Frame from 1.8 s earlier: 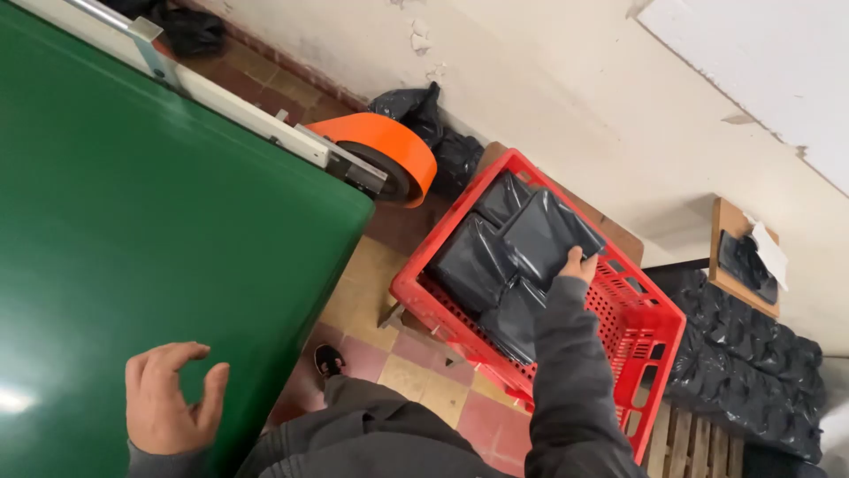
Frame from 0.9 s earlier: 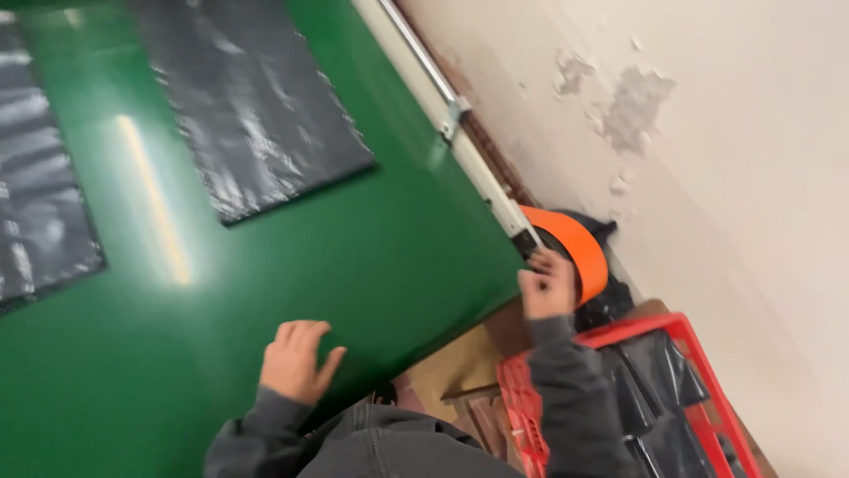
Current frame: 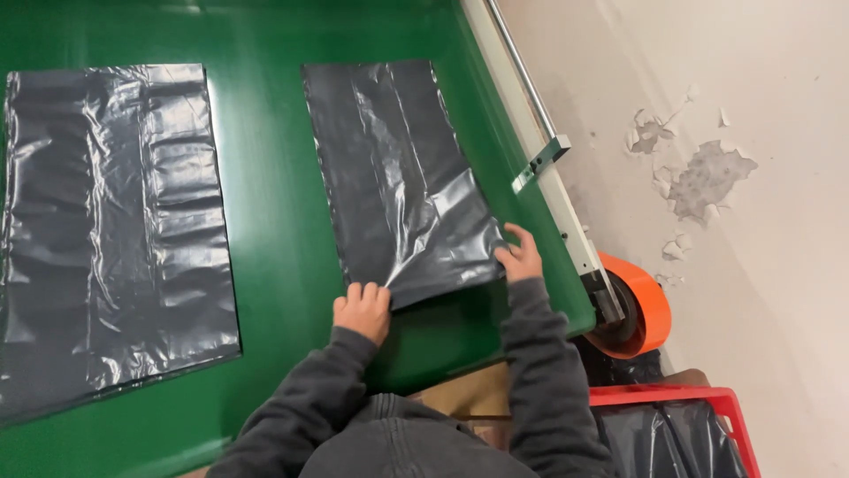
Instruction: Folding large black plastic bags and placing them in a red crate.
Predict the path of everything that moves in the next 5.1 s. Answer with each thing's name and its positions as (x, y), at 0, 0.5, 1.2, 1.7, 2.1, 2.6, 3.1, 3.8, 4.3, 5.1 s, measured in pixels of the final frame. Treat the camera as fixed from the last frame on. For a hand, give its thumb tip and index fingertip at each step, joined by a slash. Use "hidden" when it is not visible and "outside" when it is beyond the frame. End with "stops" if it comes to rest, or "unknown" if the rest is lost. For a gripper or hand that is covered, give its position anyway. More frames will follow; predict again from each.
black plastic bag: (398, 186) (421, 220) (402, 234) (398, 245) (399, 256) (435, 265) (457, 270) (478, 261) stops
black plastic bag: (117, 232) (117, 232) (117, 232) (117, 232) (117, 232) (117, 232) (117, 232) (182, 228) (260, 276) (281, 252)
left hand: (389, 314)/(383, 295) (367, 331)/(372, 319) (350, 188)/(335, 177) (290, 247)/(340, 243) (359, 308)/(343, 277) (400, 243)/(407, 271) (413, 257)/(392, 245) (270, 347)/(253, 330) (210, 456)/(211, 435) (166, 189)/(133, 181)
right hand: (497, 252)/(508, 227) (561, 304)/(540, 301) (428, 183)/(431, 157) (470, 256)/(465, 245) (463, 281)/(454, 264) (442, 311)/(435, 304) (505, 290)/(504, 284) (279, 331)/(264, 293) (366, 362)/(361, 354) (293, 177)/(298, 158)

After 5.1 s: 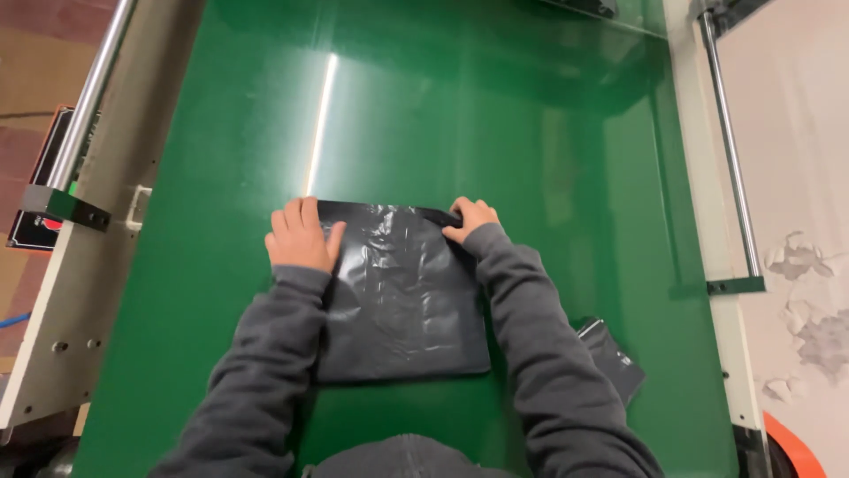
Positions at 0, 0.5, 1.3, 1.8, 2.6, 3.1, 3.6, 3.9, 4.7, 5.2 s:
black plastic bag: (398, 292) (394, 331) (420, 340) (428, 346) (564, 358) (607, 411) outside outside outside outside
black plastic bag: hidden hidden hidden hidden hidden hidden hidden hidden (642, 196) (589, 293)
left hand: (343, 226)/(316, 209) (270, 298)/(332, 298) (382, 428)/(377, 419) (413, 341)/(388, 329) (575, 346)/(556, 333) (640, 437)/(663, 420) outside outside/(598, 471) (537, 475)/(539, 459) (528, 473)/(538, 417)
right hand: (447, 232)/(455, 213) (477, 365)/(470, 361) (396, 426)/(386, 404) (452, 369)/(446, 357) (603, 381)/(635, 366) (661, 439)/(682, 400) outside outside (721, 477)/(734, 464) (607, 375)/(649, 371)

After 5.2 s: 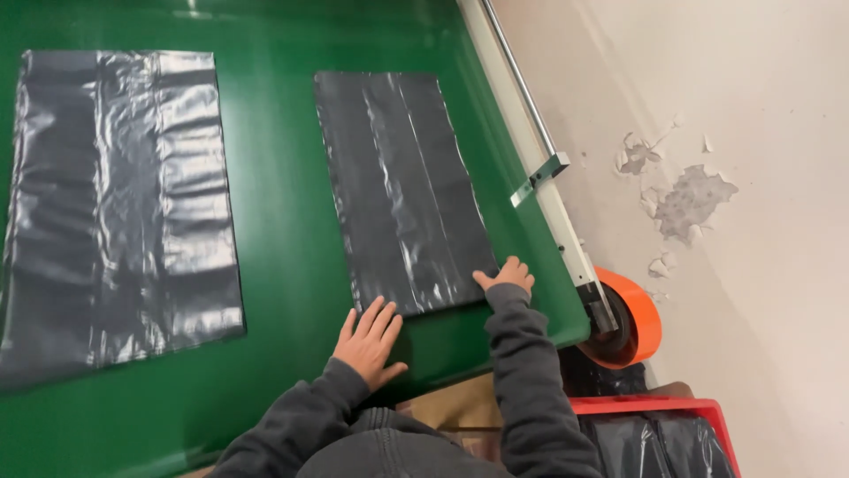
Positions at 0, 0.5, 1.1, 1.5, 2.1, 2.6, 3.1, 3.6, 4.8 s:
black plastic bag: (402, 193) (405, 194) (395, 231) (391, 234) (391, 243) (397, 242) (425, 271) (452, 259) (452, 259)
black plastic bag: (122, 210) (122, 210) (122, 210) (122, 210) (122, 210) (122, 210) (122, 210) (146, 227) (261, 265)
left hand: (401, 368)/(396, 315) (396, 327)/(395, 301) (328, 201)/(324, 196) (335, 185)/(312, 169) (281, 241)/(336, 245) (354, 301)/(352, 295) (401, 259)/(390, 257) (303, 329)/(265, 290) (168, 249)/(165, 243)
right hand: (477, 274)/(512, 260) (500, 262)/(514, 250) (480, 211)/(467, 200) (421, 181)/(432, 151) (462, 255)/(458, 247) (400, 304)/(389, 265) (445, 297)/(438, 282) (401, 299)/(400, 275) (342, 227)/(344, 216)

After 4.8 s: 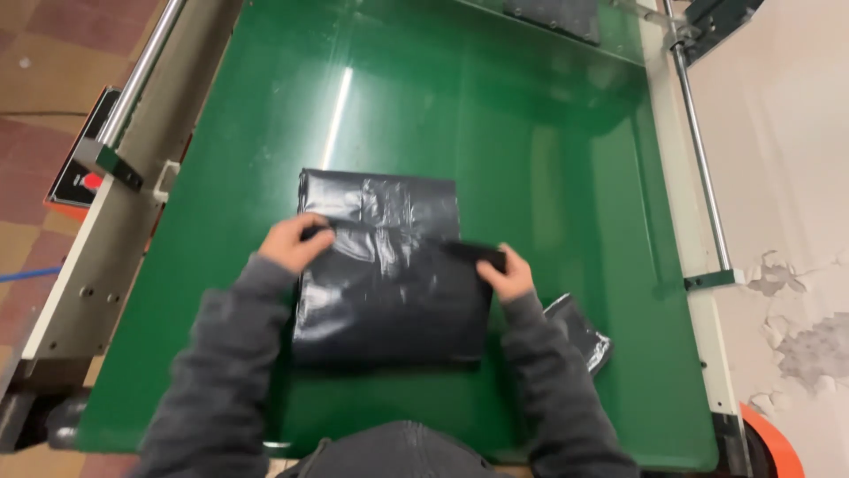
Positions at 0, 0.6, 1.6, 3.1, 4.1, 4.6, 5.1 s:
black plastic bag: (387, 272) (386, 227) (375, 284) (565, 323) outside outside outside
left hand: (330, 236)/(328, 228) (346, 177)/(323, 164) (321, 324)/(327, 315) (529, 295)/(513, 281) (616, 450)/(639, 439) (574, 428)/(587, 414) (501, 382)/(508, 367)
right hand: (478, 265)/(483, 254) (426, 179)/(432, 169) (430, 318)/(424, 294) (563, 323)/(590, 316) outside outside outside

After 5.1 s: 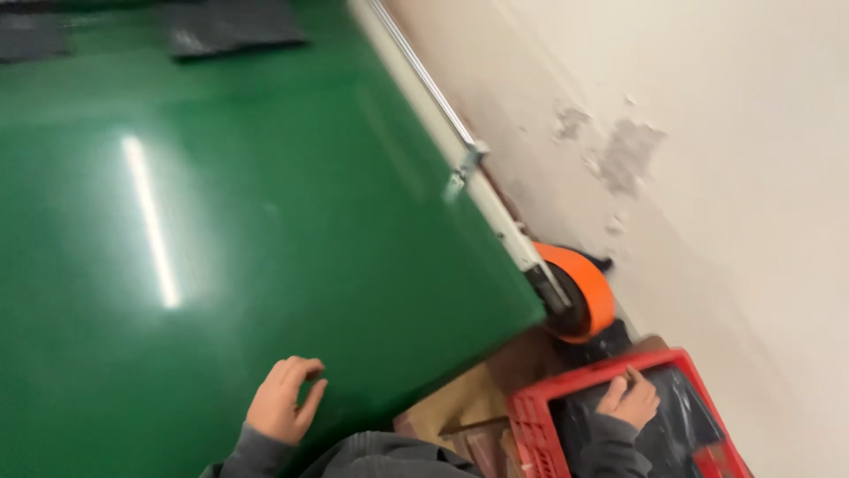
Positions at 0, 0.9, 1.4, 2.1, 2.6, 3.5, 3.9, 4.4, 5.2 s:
black plastic bag: (235, 27) (235, 27) (322, 230) (314, 267) (333, 284) (324, 307) (332, 309) (366, 305) (414, 271)
black plastic bag: (32, 29) (32, 29) (32, 29) (32, 29) (32, 29) (32, 29) (32, 29) (32, 29) (13, 348)
left hand: (321, 383)/(318, 367) (351, 414)/(334, 366) (370, 390)/(348, 341) (286, 400)/(290, 381) (258, 240)/(240, 237) (238, 331)/(231, 311) (316, 380)/(314, 368) (335, 299)/(334, 305) (211, 427)/(167, 401)
right hand: (612, 370)/(622, 359) (431, 260)/(459, 238) (438, 295)/(462, 280) (487, 329)/(457, 304) (373, 210)/(383, 197) (406, 309)/(396, 301) (342, 374)/(319, 350) (396, 316)/(388, 308) (215, 367)/(197, 350)

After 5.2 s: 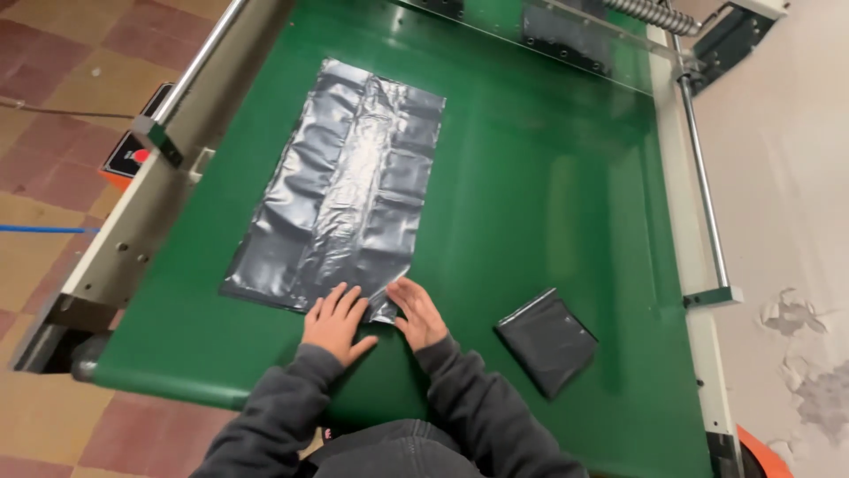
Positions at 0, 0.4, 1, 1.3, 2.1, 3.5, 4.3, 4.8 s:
black plastic bag: (345, 197) (350, 232) (394, 243) (397, 234) (382, 259) (554, 327) (570, 362) outside
left hand: (373, 341)/(363, 299) (368, 357)/(366, 335) (349, 181)/(350, 175) (348, 167)/(337, 161) (326, 251)/(307, 226) (534, 304)/(513, 294) (582, 355)/(597, 341) (590, 424)/(598, 411)
right hand: (416, 301)/(403, 279) (399, 346)/(392, 334) (470, 211)/(476, 209) (444, 188)/(455, 171) (447, 290)/(442, 282) (567, 337)/(598, 335) (588, 369)/(621, 343) outside

